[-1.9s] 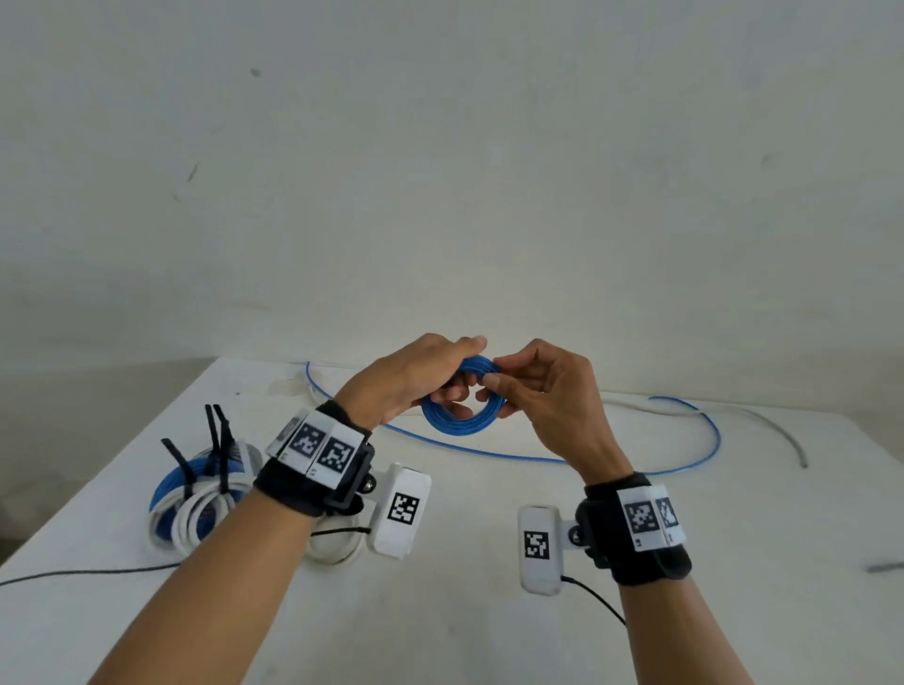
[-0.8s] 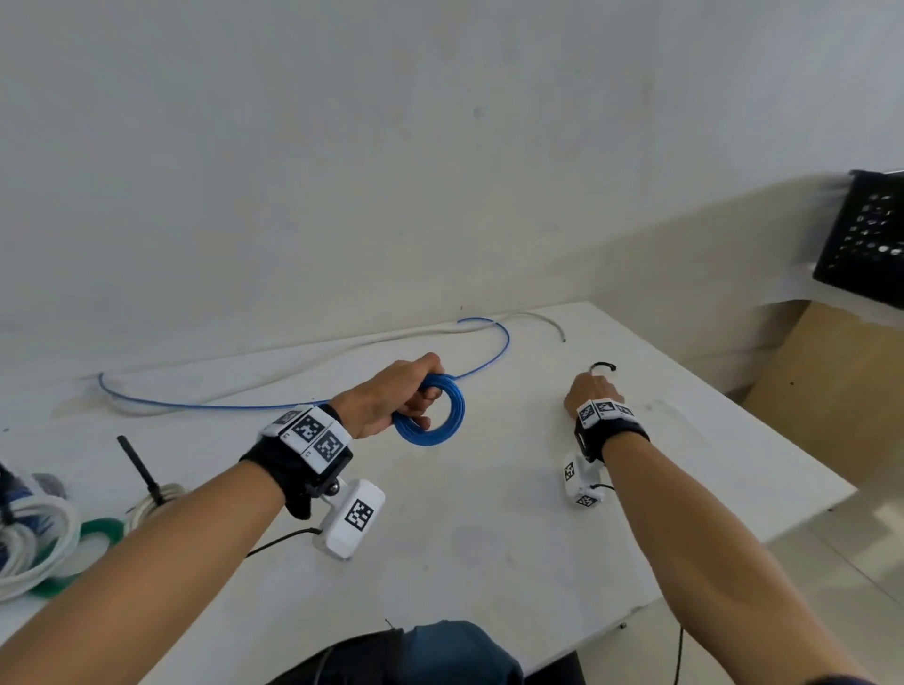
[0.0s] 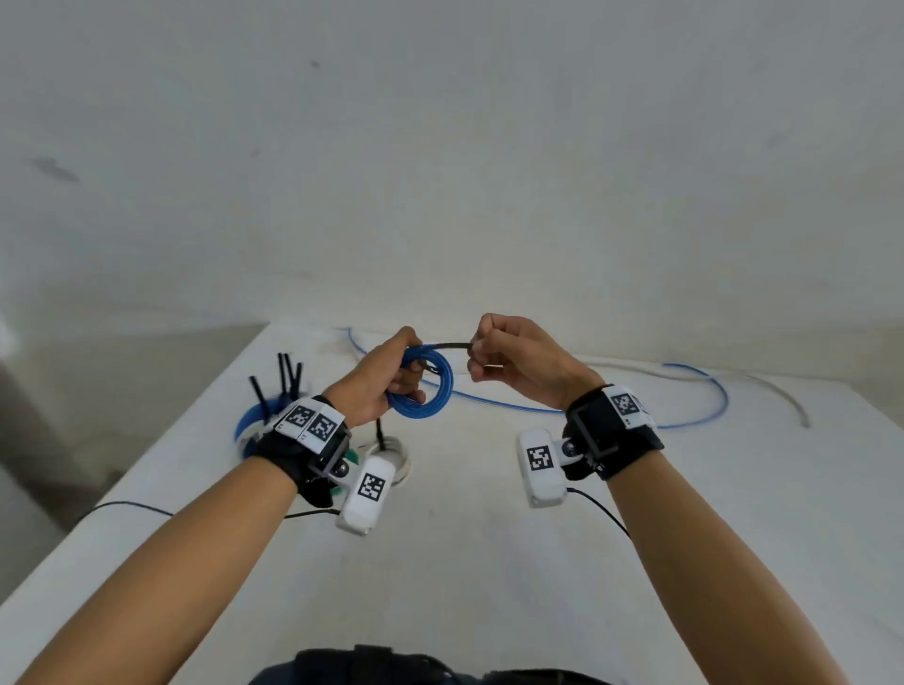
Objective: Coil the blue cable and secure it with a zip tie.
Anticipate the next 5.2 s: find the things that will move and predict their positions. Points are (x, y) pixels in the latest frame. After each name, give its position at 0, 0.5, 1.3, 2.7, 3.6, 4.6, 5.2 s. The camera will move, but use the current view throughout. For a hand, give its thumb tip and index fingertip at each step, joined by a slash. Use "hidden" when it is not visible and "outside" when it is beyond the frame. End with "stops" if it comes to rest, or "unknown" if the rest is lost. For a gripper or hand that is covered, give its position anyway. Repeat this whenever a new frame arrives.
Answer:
blue coiled cable: (421, 383) (360, 401) (418, 327) (444, 339) (475, 365) (456, 391) (415, 402)
black zip tie: (448, 346) (386, 366) (428, 320) (458, 331) (491, 334) (481, 317) (412, 370)
left hand: (420, 345)/(417, 367) (357, 362)/(358, 388) (409, 287)/(424, 289) (446, 307)/(454, 310) (480, 332)/(484, 342) (463, 339)/(460, 352) (409, 393)/(408, 400)
right hand: (478, 351)/(490, 345) (409, 363)/(406, 349) (450, 292)/(439, 297) (466, 317)/(457, 328) (496, 305)/(495, 305) (476, 324)/(461, 324) (403, 347)/(421, 346)

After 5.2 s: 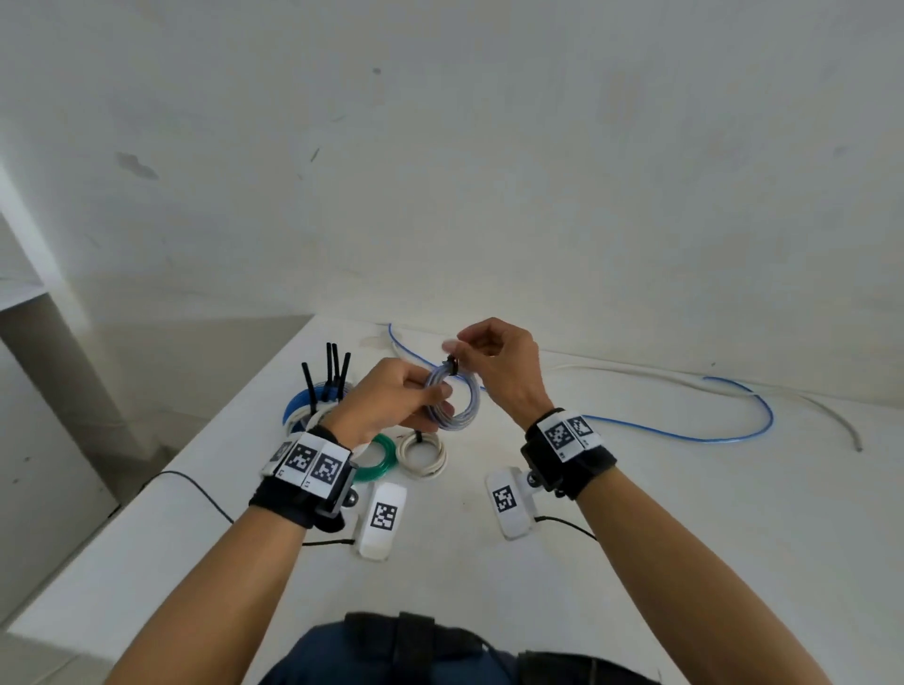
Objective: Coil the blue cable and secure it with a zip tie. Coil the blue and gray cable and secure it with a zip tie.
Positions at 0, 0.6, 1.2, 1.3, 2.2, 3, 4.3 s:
blue coiled cable: (453, 397) (418, 435) (425, 453) (426, 453) (431, 444) stops
black zip tie: (452, 366) (421, 391) (428, 400) (425, 379) hidden (423, 392) hidden
blue and gray cable: (629, 425) (629, 425) (629, 425) (629, 425) (558, 254) (541, 297) (525, 294)
left hand: (450, 387)/(448, 393) (404, 444)/(405, 438) (422, 430)/(416, 422) (446, 418)/(442, 412) (506, 306)/(508, 323) (451, 294)/(469, 314) (488, 283)/(497, 288)
right hand: (447, 342)/(463, 343) (424, 429)/(437, 430) (441, 430)/(453, 434) (464, 416)/(473, 417) (605, 266)/(594, 270) (523, 330)/(525, 346) (564, 310)/(566, 301)

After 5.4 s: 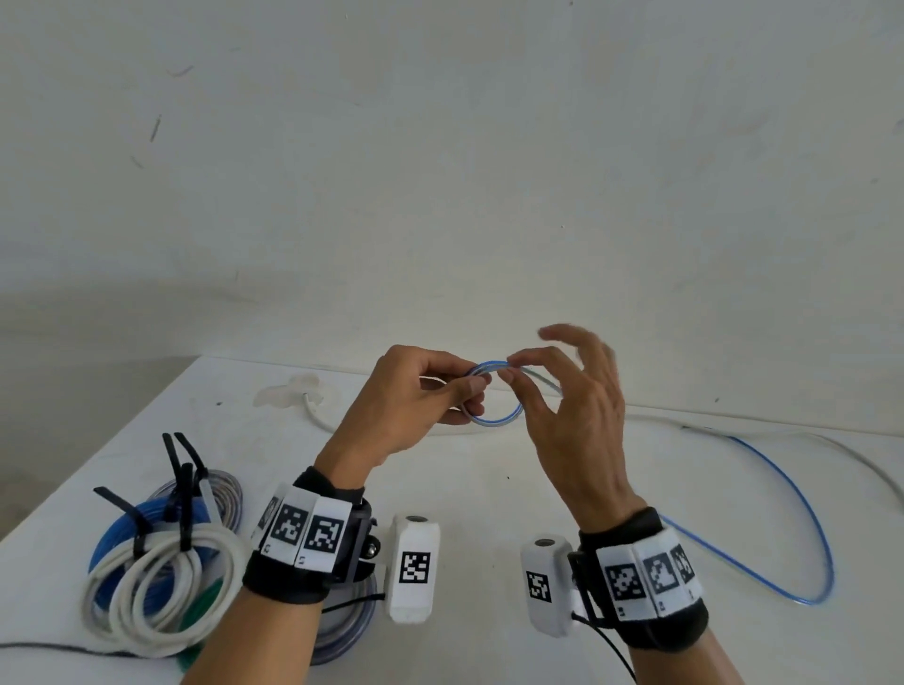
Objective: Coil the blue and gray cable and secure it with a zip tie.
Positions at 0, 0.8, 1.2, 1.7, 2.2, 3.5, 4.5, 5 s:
blue and gray cable: (494, 393) (502, 348) (501, 418) (449, 358) (454, 353) (475, 370) (467, 363) (471, 401)
left hand: (478, 377)/(485, 379) (479, 343)/(490, 343) (500, 346)/(506, 389) (419, 301)/(416, 344) (424, 313)/(431, 345) (448, 335)/(458, 359) (438, 330)/(452, 357) (469, 340)/(460, 386)
right hand: (510, 368)/(513, 362) (542, 353)/(538, 354) (513, 381)/(509, 381) (504, 372)/(499, 367) (488, 369)/(489, 365) (504, 362)/(506, 365) (503, 361)/(506, 362) (518, 377)/(507, 372)

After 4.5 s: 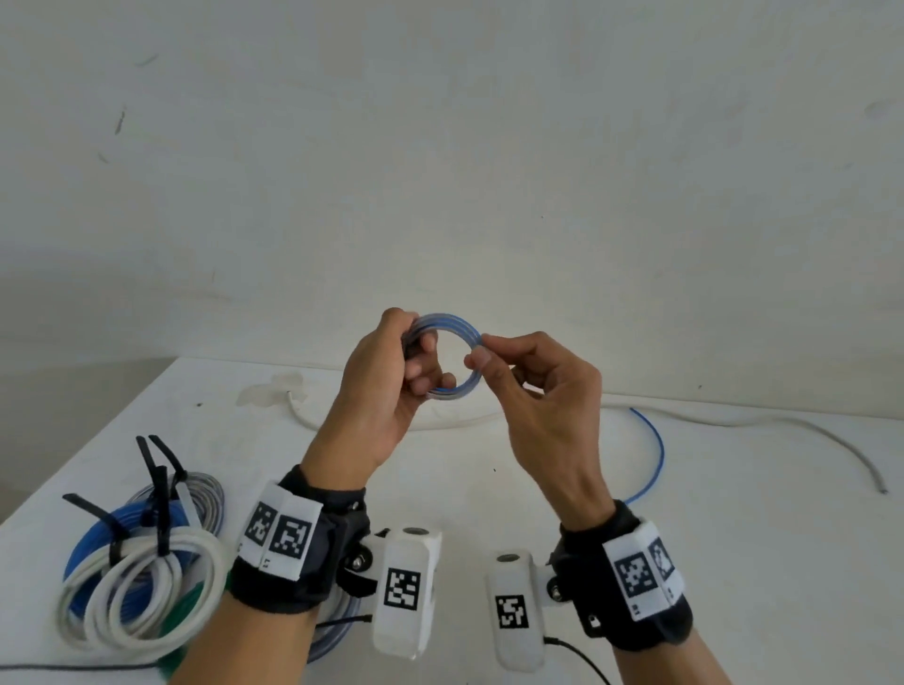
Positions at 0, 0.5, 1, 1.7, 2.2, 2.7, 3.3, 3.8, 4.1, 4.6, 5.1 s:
blue and gray cable: (445, 356) (450, 394) (421, 342) (464, 402) (468, 393) (454, 350) (471, 419) (462, 359) (469, 353) (463, 356) (467, 349)
left hand: (416, 323)/(429, 350) (447, 332)/(437, 379) (384, 294)/(383, 331) (472, 335)/(460, 376) (457, 368)/(467, 363) (431, 321)/(437, 316) (473, 404)/(479, 391) (441, 339)/(450, 336) (449, 335)/(458, 328) (443, 333)/(452, 333) (443, 332)/(455, 325)
right hand: (480, 353)/(484, 354) (496, 369)/(484, 364) (462, 358)/(476, 362) (484, 370)/(483, 368) (491, 362)/(495, 356) (498, 346)/(498, 339) (490, 392)/(482, 384) (500, 351)/(498, 317) (506, 343)/(515, 298) (503, 343)/(515, 308) (518, 331)/(508, 320)

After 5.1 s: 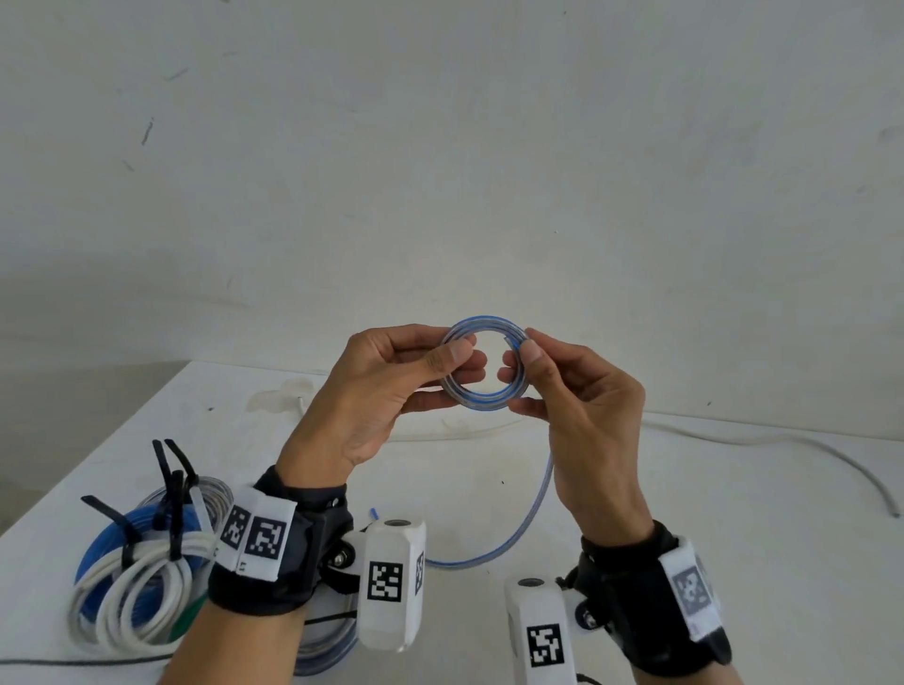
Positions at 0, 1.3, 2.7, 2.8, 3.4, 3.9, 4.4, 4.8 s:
blue and gray cable: (484, 363) (473, 413) (479, 366) (485, 364) (487, 348) (464, 422) (443, 361) (459, 410)
left hand: (462, 346)/(472, 339) (460, 401)/(462, 389) (461, 376)/(461, 348) (464, 382)/(466, 360) (459, 353)/(460, 335) (476, 347)/(469, 411) (416, 298)/(412, 346) (455, 322)/(478, 378)
right hand: (536, 346)/(525, 334) (503, 383)/(500, 378) (521, 359)/(532, 353) (528, 356)/(537, 350) (530, 353)/(535, 346) (492, 394)/(489, 386) (477, 373)/(485, 347) (488, 387)/(481, 364)

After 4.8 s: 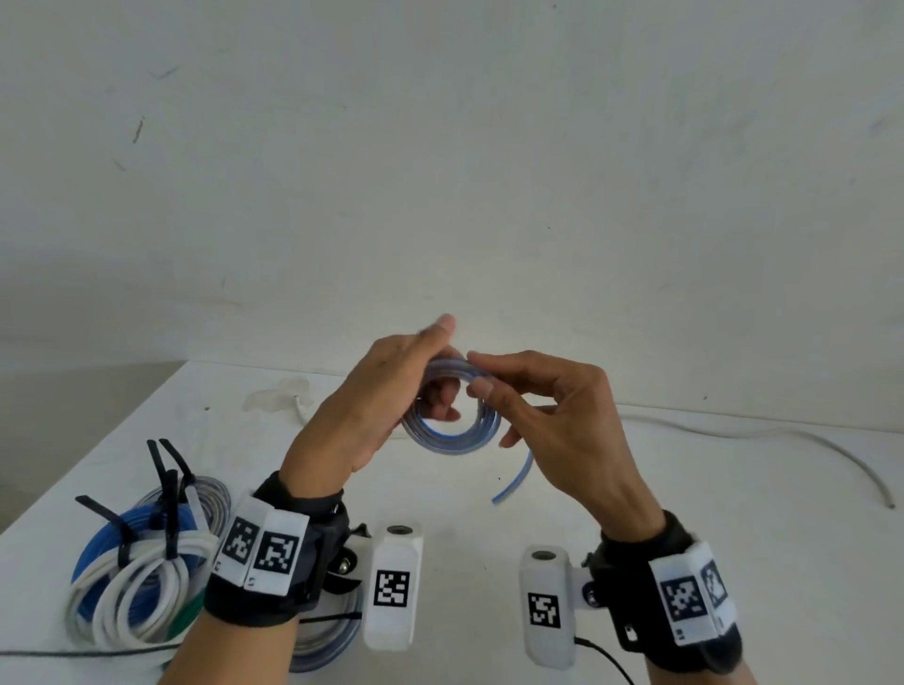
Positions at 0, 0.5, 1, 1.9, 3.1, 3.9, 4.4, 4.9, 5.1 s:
blue and gray cable: (452, 405) (438, 363) (473, 409) (466, 345) (558, 499) outside (569, 575) (476, 460) (459, 459)
white zip tie: hidden hidden hidden hidden outside outside (797, 649) (537, 453) (532, 440)
left hand: (448, 318)/(472, 374) (417, 296)/(411, 345) (475, 385)/(474, 384) (440, 328)/(447, 335) (573, 436)/(567, 477) (736, 629)/(715, 662) (580, 516)/(569, 550) (471, 413)/(477, 443) (452, 415)/(457, 441)
right hand: (481, 382)/(473, 360) (490, 364)/(491, 341) (505, 387)/(495, 358) (518, 347)/(526, 340) (587, 456)/(597, 462) outside (684, 521)/(664, 521) (525, 409)/(513, 400) (526, 405)/(513, 396)

